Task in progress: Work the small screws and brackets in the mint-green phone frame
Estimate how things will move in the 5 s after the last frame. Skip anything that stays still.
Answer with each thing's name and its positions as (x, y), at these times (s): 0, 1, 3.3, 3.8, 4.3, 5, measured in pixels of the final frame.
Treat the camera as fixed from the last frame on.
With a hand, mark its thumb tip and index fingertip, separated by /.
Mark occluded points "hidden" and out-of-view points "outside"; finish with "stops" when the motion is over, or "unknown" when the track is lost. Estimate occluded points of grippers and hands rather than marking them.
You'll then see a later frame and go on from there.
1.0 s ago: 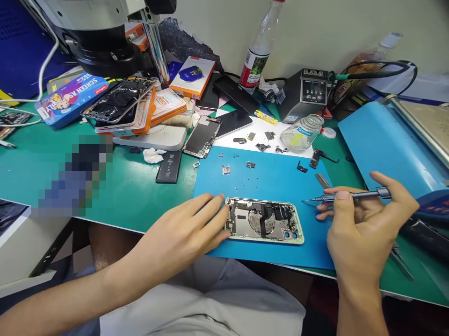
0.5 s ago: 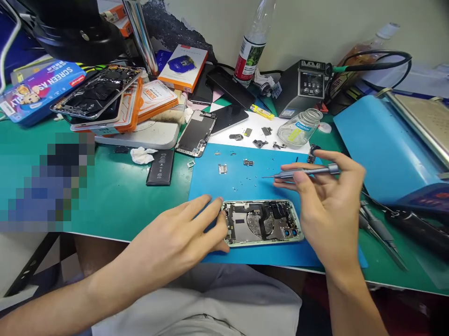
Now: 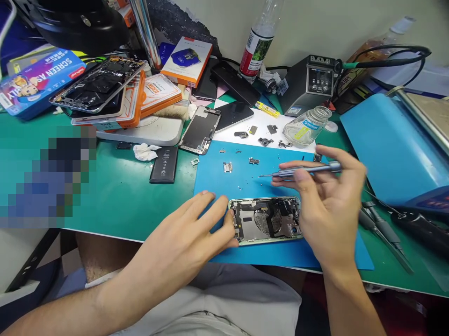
silver precision screwdriver: (303, 171) (264, 198) hidden hidden (256, 196) (291, 176)
left hand: (233, 237)/(230, 216) (223, 221)/(229, 211) (211, 231)/(230, 213) (213, 226)/(230, 214) (224, 224)/(230, 214) (248, 233)/(238, 215)
right hand: (297, 168)/(319, 150) (267, 190)/(279, 167) unknown

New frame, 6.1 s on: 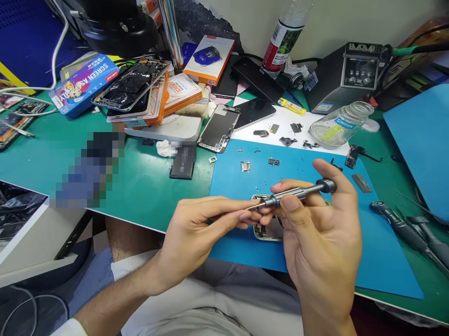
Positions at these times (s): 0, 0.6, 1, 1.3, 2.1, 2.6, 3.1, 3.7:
silver precision screwdriver: (293, 196) (285, 198) (293, 200) (298, 201) (290, 191) (310, 199) (287, 189) (286, 191)
left hand: (251, 212)/(266, 202) (259, 220)/(260, 204) (251, 230)/(260, 225) (249, 227)/(256, 225) (250, 226)/(255, 223) (248, 221)/(253, 204) (242, 213)/(240, 218) (245, 221)/(257, 208)

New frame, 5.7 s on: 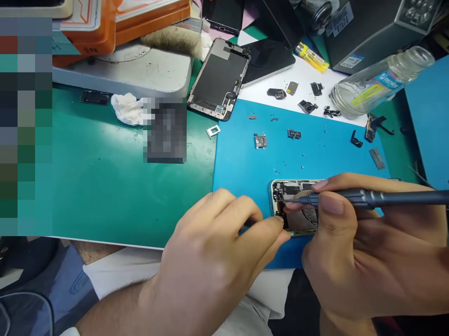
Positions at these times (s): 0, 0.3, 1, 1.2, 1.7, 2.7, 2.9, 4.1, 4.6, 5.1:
silver precision screwdriver: hidden hidden hidden (376, 203) outside (375, 180) (378, 182) hidden (403, 212) (407, 241)
left hand: (283, 228)/(279, 224) (284, 227)/(278, 225) (261, 266)/(274, 264) (240, 250)/(250, 257) (277, 228)/(276, 233) (292, 215)/(327, 202) (292, 215)/(327, 205) (274, 201)/(286, 206) (275, 203)/(283, 211) (276, 201)/(283, 209)

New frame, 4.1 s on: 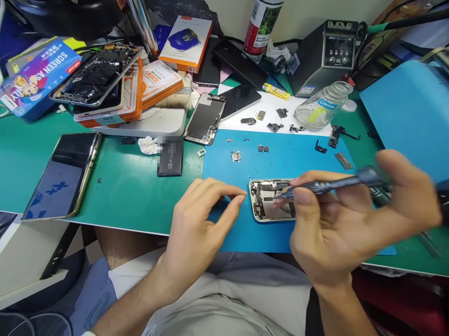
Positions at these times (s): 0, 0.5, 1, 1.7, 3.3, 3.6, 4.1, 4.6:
silver precision screwdriver: hidden (295, 189) (287, 201) (298, 204) (307, 182) (307, 184) (303, 186) (349, 213)
left hand: (238, 195)/(245, 197) (240, 196)/(245, 201) (240, 195)/(244, 200) (238, 204)/(245, 208) (274, 199)/(281, 189) (267, 202)/(287, 190) (273, 210)/(280, 194) (254, 197)/(264, 199)

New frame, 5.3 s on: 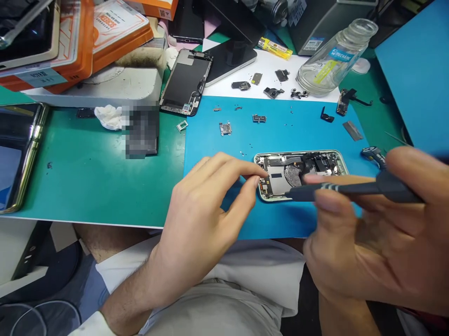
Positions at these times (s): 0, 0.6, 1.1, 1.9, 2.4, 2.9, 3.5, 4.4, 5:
mint-green phone frame: (302, 175) (302, 175) (290, 176) (293, 177) (300, 176) (302, 177) (295, 178) (270, 188) (267, 188)
silver precision screwdriver: (351, 191) (335, 193) (303, 187) (446, 170) (427, 182) stops
gray textured-grip screwdriver: (383, 168) (383, 168) (383, 168) (383, 168) (383, 168) (383, 168) (418, 169) (301, 134) (297, 136)
left hand: (255, 178)/(267, 180) (241, 168)/(267, 139) (267, 197)/(290, 157) (317, 222)/(298, 188) (296, 235)/(296, 221) (295, 241)/(291, 228) (341, 212)/(324, 167) (240, 210)/(231, 188) (203, 179)/(208, 178)

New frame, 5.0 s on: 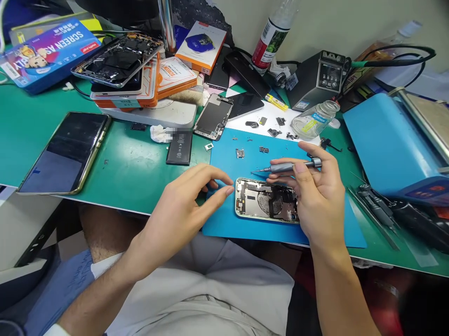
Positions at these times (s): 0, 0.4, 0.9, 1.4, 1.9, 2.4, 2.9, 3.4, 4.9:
gray textured-grip screwdriver: (289, 167) (304, 166) (281, 163) (275, 165) stops
left hand: (229, 188)/(232, 187) (232, 185)/(240, 171) (250, 182)/(258, 166) (248, 184)/(258, 168) (246, 185)/(259, 165) (245, 187)/(262, 169) (247, 188)/(262, 168) stops
right hand: (295, 158)/(297, 145) (310, 160)/(315, 141) (282, 149)/(298, 133) (277, 148)/(285, 135) (275, 151)/(282, 136) (278, 152)/(289, 136) (277, 150)/(286, 137) stops

